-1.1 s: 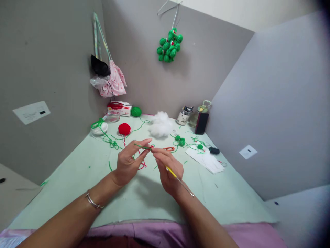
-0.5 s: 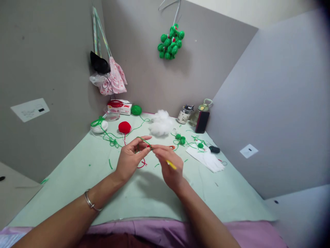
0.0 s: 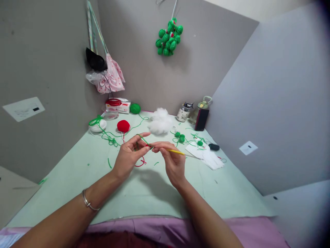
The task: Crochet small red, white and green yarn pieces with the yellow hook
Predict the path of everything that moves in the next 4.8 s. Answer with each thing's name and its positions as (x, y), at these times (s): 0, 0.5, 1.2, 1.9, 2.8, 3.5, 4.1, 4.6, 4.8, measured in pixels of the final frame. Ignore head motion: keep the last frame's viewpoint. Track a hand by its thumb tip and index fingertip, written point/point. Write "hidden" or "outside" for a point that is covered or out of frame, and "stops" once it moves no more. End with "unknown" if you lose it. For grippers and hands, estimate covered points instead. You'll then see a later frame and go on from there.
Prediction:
yellow-handled crochet hook: (175, 152) (156, 182) (156, 180) (172, 180) (178, 163) (178, 148) (180, 147) stops
left hand: (151, 146)/(150, 134) (150, 145)/(147, 134) (150, 145)/(147, 135) (155, 152)/(159, 143) (151, 149)/(152, 139) (147, 150)/(151, 144) (152, 150)/(154, 142) stops
right hand: (161, 149)/(154, 151) (151, 160)/(144, 160) (151, 159)/(142, 157) (159, 160)/(152, 157) (161, 154)/(155, 153) (165, 146)/(160, 149) (166, 145)/(162, 147) stops

